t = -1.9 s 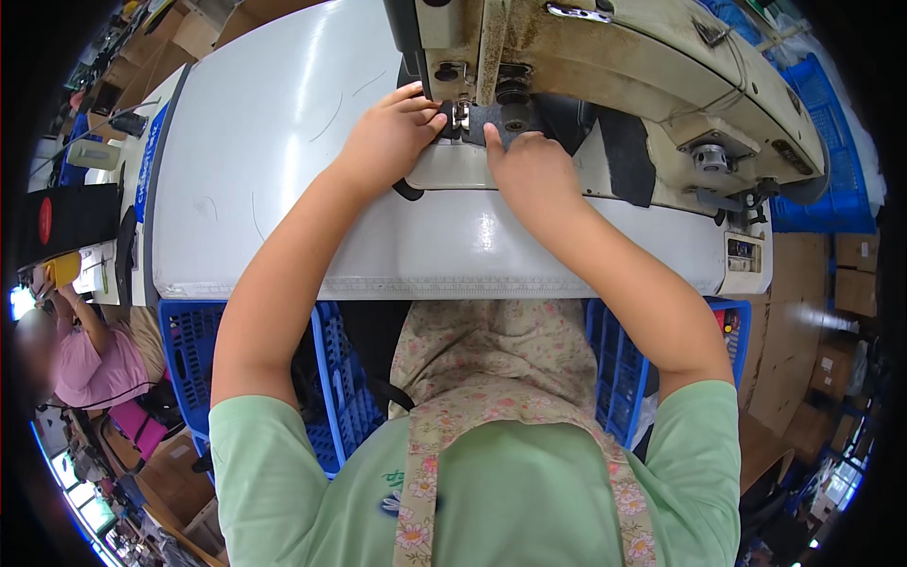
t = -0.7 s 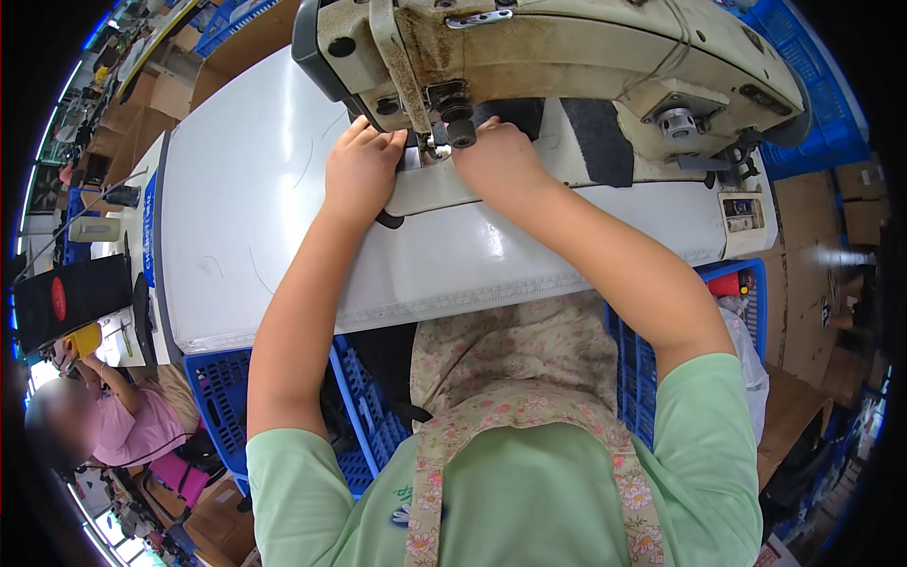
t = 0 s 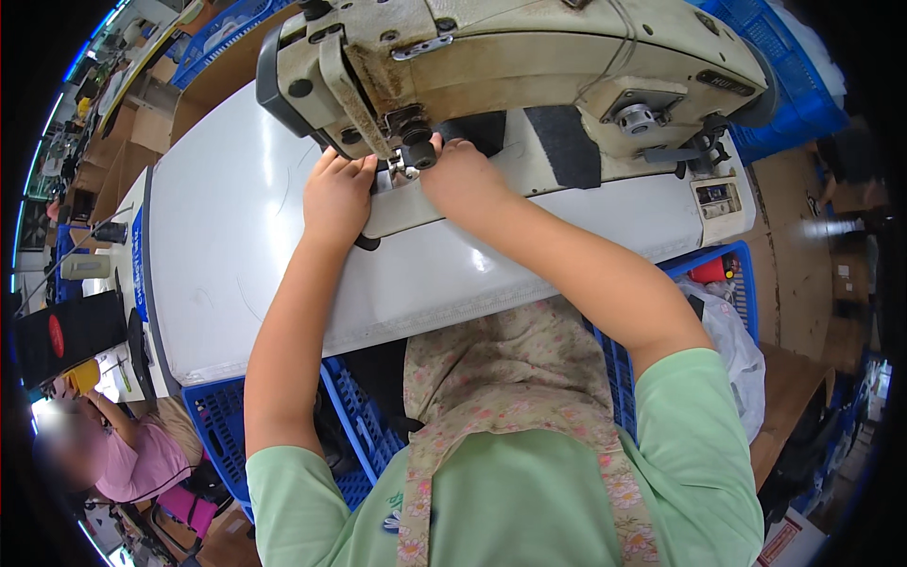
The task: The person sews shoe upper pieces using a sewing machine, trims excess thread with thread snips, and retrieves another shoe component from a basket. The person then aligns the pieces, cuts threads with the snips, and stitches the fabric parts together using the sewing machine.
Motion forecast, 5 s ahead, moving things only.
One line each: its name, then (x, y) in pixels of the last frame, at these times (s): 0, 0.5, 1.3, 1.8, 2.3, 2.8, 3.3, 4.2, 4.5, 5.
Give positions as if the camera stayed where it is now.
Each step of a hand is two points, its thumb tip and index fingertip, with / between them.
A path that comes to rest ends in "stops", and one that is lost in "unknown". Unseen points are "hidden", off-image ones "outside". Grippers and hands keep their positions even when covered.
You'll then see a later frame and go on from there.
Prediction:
black shoe upper: (471, 132) (468, 131) (454, 137) (442, 140) (441, 133) (454, 130) (421, 130) (264, 210) (270, 215) (251, 257)
dark thread snips: (716, 197) (716, 197) (716, 197) (716, 197) (716, 197) (716, 197) (706, 198) (390, 220) (360, 204) (420, 242)
gray sewing machine handwheel: (760, 94) (760, 94) (760, 94) (734, 78) (742, 80) (757, 91) stops
left hand: (366, 173)/(371, 157) (365, 170)/(370, 159) (365, 171)/(369, 160) (360, 174)/(367, 161) (361, 173)/(369, 157) (368, 171)/(377, 153) (352, 166)/(362, 138) (328, 258)/(323, 248) (336, 259)/(325, 240) (293, 325)/(306, 283)
right hand: (443, 171)/(424, 141) (442, 172)/(422, 142) (456, 221)/(444, 209) (745, 47)/(744, 53) (762, 74)/(760, 74) (766, 85)/(766, 85) (710, 205)/(707, 194) (396, 233)/(397, 215) (385, 215)/(378, 210) (398, 269)/(391, 232)

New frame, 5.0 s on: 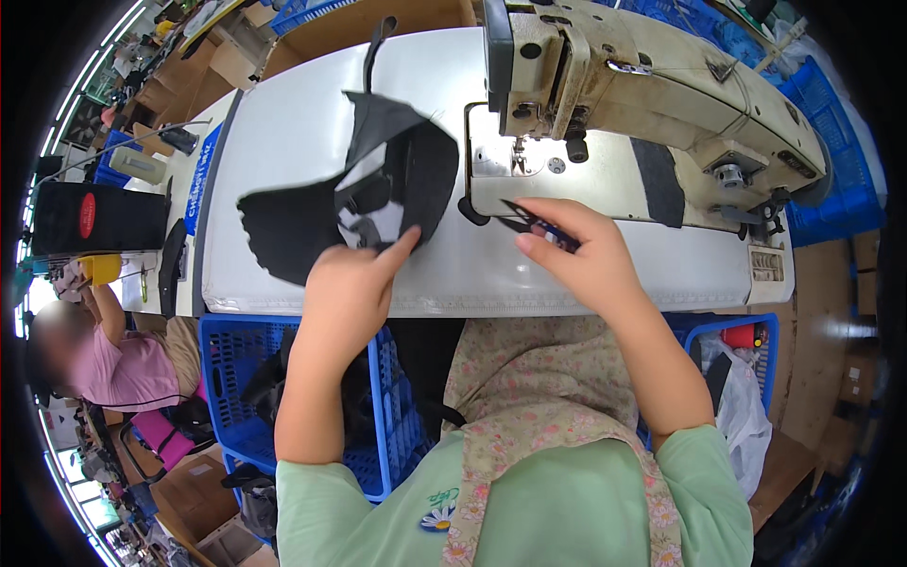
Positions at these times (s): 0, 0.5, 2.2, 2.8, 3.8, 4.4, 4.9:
black shoe upper: (361, 191) (353, 243) (324, 385) hidden hidden hidden hidden
black shoe upper: hidden hidden hidden (221, 402) (267, 234) (383, 282) (436, 276)
dark thread snips: (540, 227) (469, 216) (506, 298) (589, 298) (768, 266) stops
small dark gray fabric piece: hidden hidden hidden hidden (712, 370) (751, 342) (683, 389)
left hand: (382, 271)/(410, 235) (376, 329)/(403, 296) (365, 371)/(332, 361) (217, 391)/(208, 381) (273, 234)/(285, 213) (240, 322)/(271, 319) (324, 306)/(355, 303)
right hand: (520, 243)/(518, 209) (453, 231)/(452, 203) (533, 280)/(531, 260) (603, 314)/(592, 292) (696, 385)/(721, 382) (733, 350)/(752, 343) (688, 393)/(648, 328)

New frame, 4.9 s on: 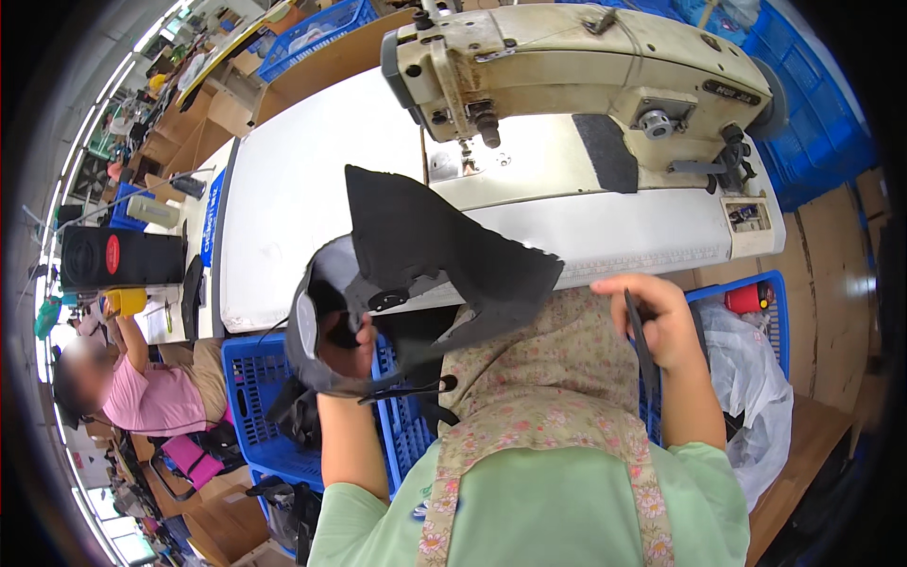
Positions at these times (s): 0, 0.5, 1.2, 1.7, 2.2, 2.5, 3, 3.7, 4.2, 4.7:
black shoe upper: (411, 276) (354, 327) (434, 292) (456, 278) (465, 261) (462, 264) (465, 266) (469, 251) stops
small dark gray fabric piece: (639, 340) (448, 370) (490, 295) (514, 212) (539, 171) (537, 163) (541, 165) (538, 148) (537, 145) (535, 141)
left hand: (317, 311)/(343, 307) (315, 383)/(300, 367) (408, 298)/(430, 230) (439, 257)/(457, 237) (439, 235)/(459, 202) (436, 269)/(465, 201) (441, 248)/(470, 207) (450, 215)/(477, 188) stops
right hand: (636, 341)/(597, 288) (431, 366)/(417, 268) (453, 271)/(486, 277) (509, 190)/(517, 173) (492, 208)/(490, 189) (495, 216)/(483, 195) (496, 215)/(484, 198) (501, 192)/(485, 177) stops

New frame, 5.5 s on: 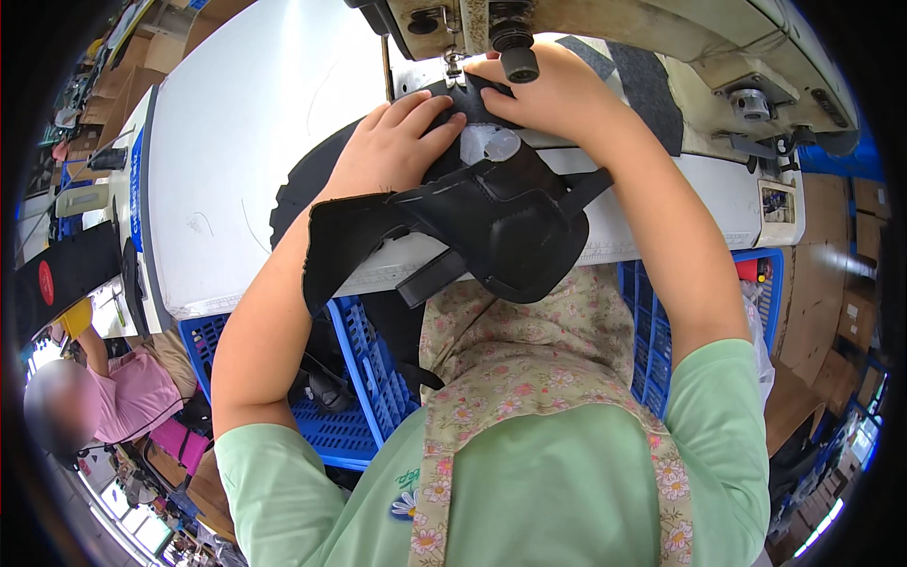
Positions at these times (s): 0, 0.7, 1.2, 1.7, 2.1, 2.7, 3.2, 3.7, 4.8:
black shoe upper: (456, 203) (456, 203) (456, 201) (458, 200) (458, 200) (455, 199) (456, 197) (460, 205) (443, 158)
small dark gray fabric piece: (578, 57) (580, 57) (579, 57) (580, 56) (581, 57) (581, 57) (582, 57) (559, 67) (547, 54)
left hand: (430, 152)/(466, 114) (436, 159)/(461, 114) (437, 161)/(459, 112) (437, 160)/(459, 112) (438, 163)/(460, 113) (438, 165)/(460, 114) (437, 161)/(459, 114) (436, 154)/(464, 116) (443, 87)/(431, 83)
right hand: (492, 94)/(476, 68) (493, 93)/(476, 69) (491, 94)/(474, 68) (492, 94)/(475, 70) (492, 94)/(474, 70) (491, 93)/(472, 68) (492, 94)/(471, 69) (501, 111)/(508, 111) (488, 92)/(490, 97)

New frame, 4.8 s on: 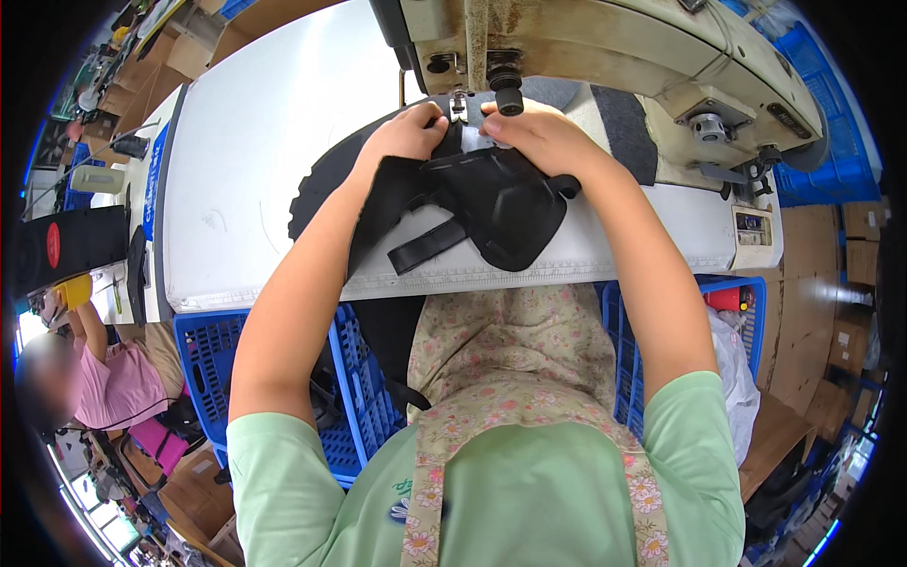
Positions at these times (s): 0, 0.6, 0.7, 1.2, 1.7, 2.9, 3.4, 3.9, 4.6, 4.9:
black shoe upper: (446, 184) (442, 172) (449, 167) (401, 153) (412, 150) (400, 161) stops
small dark gray fabric piece: (541, 96) (536, 92) (541, 93) (557, 155) (520, 138) (512, 206) (510, 207) (513, 202) stops
left hand: (451, 122)/(440, 118) (414, 134)/(426, 117) (364, 122)/(376, 104) (388, 113)/(370, 98) (476, 208)/(464, 175) (434, 181)/(427, 146) (433, 178)/(428, 145) (429, 178)/(425, 146) (426, 176)/(415, 162) (431, 177)/(420, 162)
right hand: (489, 126)/(491, 132) (482, 115)/(477, 116) (488, 116)/(481, 118) (462, 145)/(468, 155) (471, 181)/(478, 169) (490, 179)/(484, 146) (491, 179)/(484, 145) (497, 174)/(486, 140) stops

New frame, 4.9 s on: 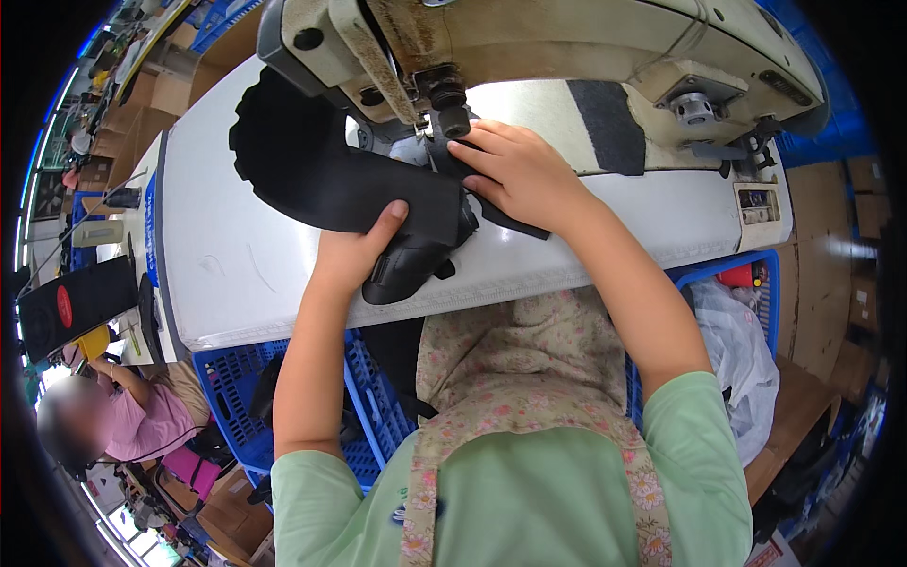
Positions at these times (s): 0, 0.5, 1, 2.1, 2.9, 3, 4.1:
black shoe upper: (368, 189) (372, 184) (349, 162) (354, 167) (349, 160) (349, 159) (334, 139)
small dark gray fabric piece: (490, 210) (492, 208) (492, 204) (499, 196) (459, 145) stops
left hand: (401, 202)/(391, 186) (414, 205)/(400, 184) (427, 260)/(404, 156) (438, 248)/(434, 182) (429, 213)/(431, 192) (429, 212)/(432, 192) (402, 189)/(416, 165)
right hand: (468, 183)/(457, 149) (470, 181)/(458, 147) (469, 177)/(456, 146) (478, 171)/(455, 151) (484, 157)/(465, 142) (485, 158)/(465, 143) (476, 152)/(451, 132)

